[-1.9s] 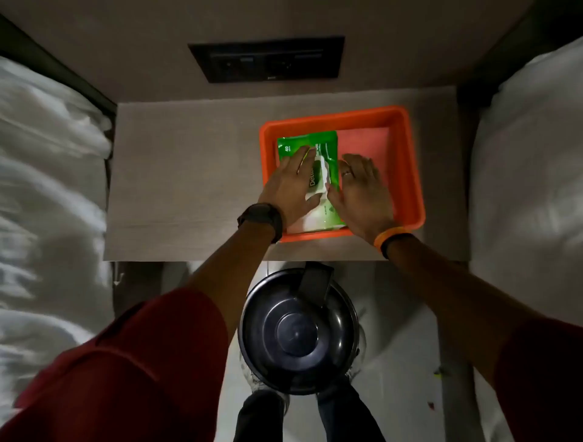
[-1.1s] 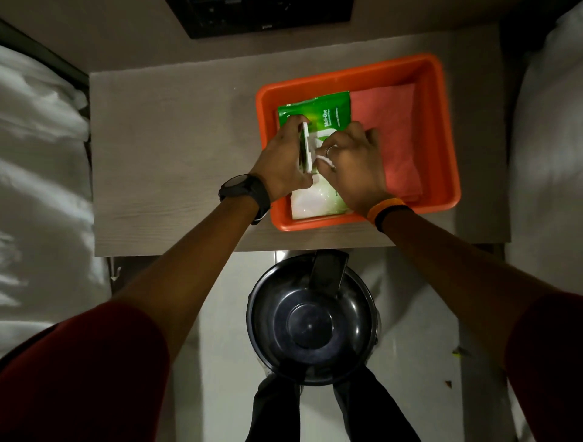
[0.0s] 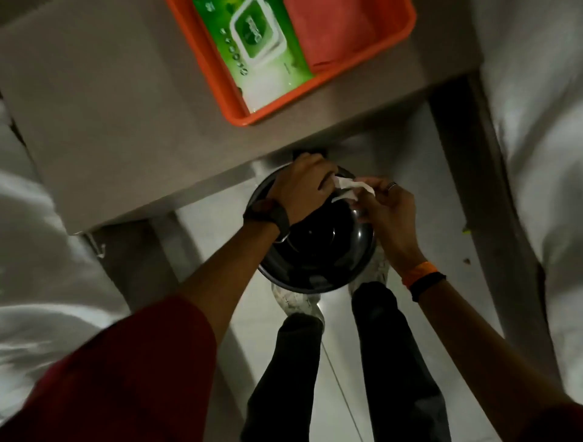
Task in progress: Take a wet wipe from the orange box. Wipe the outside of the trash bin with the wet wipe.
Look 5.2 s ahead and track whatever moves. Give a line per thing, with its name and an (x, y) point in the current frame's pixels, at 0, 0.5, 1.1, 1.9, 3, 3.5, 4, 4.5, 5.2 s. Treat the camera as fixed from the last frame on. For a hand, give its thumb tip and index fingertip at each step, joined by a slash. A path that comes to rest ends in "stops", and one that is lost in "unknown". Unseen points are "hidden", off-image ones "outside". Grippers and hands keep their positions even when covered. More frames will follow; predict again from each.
black pedal trash bin: (316, 237) (314, 251) (312, 268) (294, 254) (323, 238) (306, 240) (315, 236) (327, 237) (309, 227)
white wet wipe: (352, 188) (407, 220) (334, 249) (346, 231) (359, 230) (349, 220) (362, 217) (367, 202) (347, 220)
left hand: (333, 179)/(333, 168) (354, 206)/(335, 189) (315, 210)/(301, 228) (289, 183)/(280, 204) (341, 241)/(318, 234) (311, 231)/(300, 188) (333, 229)/(316, 199) (343, 216)/(335, 182) (335, 279)/(328, 236)
right hand: (362, 192)/(359, 187) (422, 219)/(415, 216) (346, 272)/(337, 248) (352, 244)/(347, 232) (356, 243)/(368, 222) (342, 231)/(356, 213) (359, 226)/(363, 210) (371, 210)/(368, 201) (358, 236)/(346, 212)

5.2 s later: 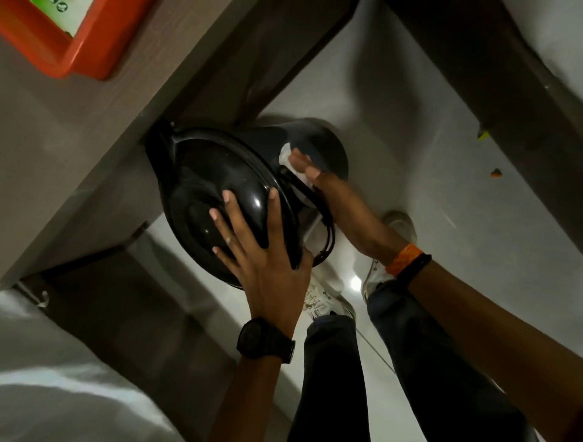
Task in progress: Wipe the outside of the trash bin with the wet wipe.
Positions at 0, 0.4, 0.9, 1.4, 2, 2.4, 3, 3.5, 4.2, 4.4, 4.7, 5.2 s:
black pedal trash bin: (257, 193) (277, 211) (308, 248) (287, 210) (300, 201) (312, 184) (326, 135) (338, 124) (328, 214) (332, 219) (338, 213) (353, 201)
white wet wipe: (290, 162) (321, 158) (300, 182) (333, 168) (344, 161) (372, 159) (326, 109) (364, 123) (332, 165) (309, 181) (391, 178) (408, 178)
left hand: (309, 246)/(269, 192) (301, 226)/(252, 166) (273, 200)/(265, 194) (247, 182)/(231, 164) (306, 221)/(274, 161) (290, 145)/(238, 117) (338, 133)/(291, 81) (347, 125)/(289, 75) (302, 186)/(267, 160) (295, 169)/(270, 166) (304, 174)/(281, 169) (338, 173)/(290, 137)
right hand: (306, 177)/(290, 153) (328, 162)/(319, 155) (311, 188)/(303, 180) (341, 176)/(336, 162) (352, 154)/(347, 153) (366, 180)/(375, 154) (355, 139)/(343, 118) (375, 145)/(375, 125) (350, 160)/(329, 166) (320, 218)/(315, 183) (388, 191)/(396, 174) (400, 193)/(416, 174)

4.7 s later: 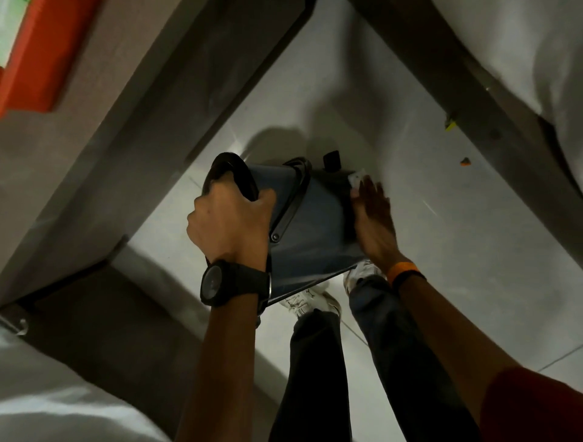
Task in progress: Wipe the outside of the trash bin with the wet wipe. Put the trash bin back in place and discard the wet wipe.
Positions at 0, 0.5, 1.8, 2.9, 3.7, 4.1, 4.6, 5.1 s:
black pedal trash bin: (293, 228) (301, 220) (313, 210) (233, 206) (181, 247) stops
white wet wipe: (357, 180) (373, 179) (389, 154) (259, 96) (385, 211) (340, 212) (275, 240) (221, 200)
left hand: (262, 189)/(240, 185) (291, 188)/(243, 155) (282, 158)/(261, 140) (173, 244)/(188, 233) (214, 325)/(221, 309) (200, 355)/(165, 329) (211, 331)/(160, 297) (203, 308)/(154, 276)
right hand: (354, 193)/(363, 175) (365, 195)/(382, 173) (383, 170)/(394, 154) (279, 101)/(275, 101) (414, 205)/(411, 190) (394, 193)/(400, 167) (305, 221)/(306, 209) (284, 191)/(284, 194)

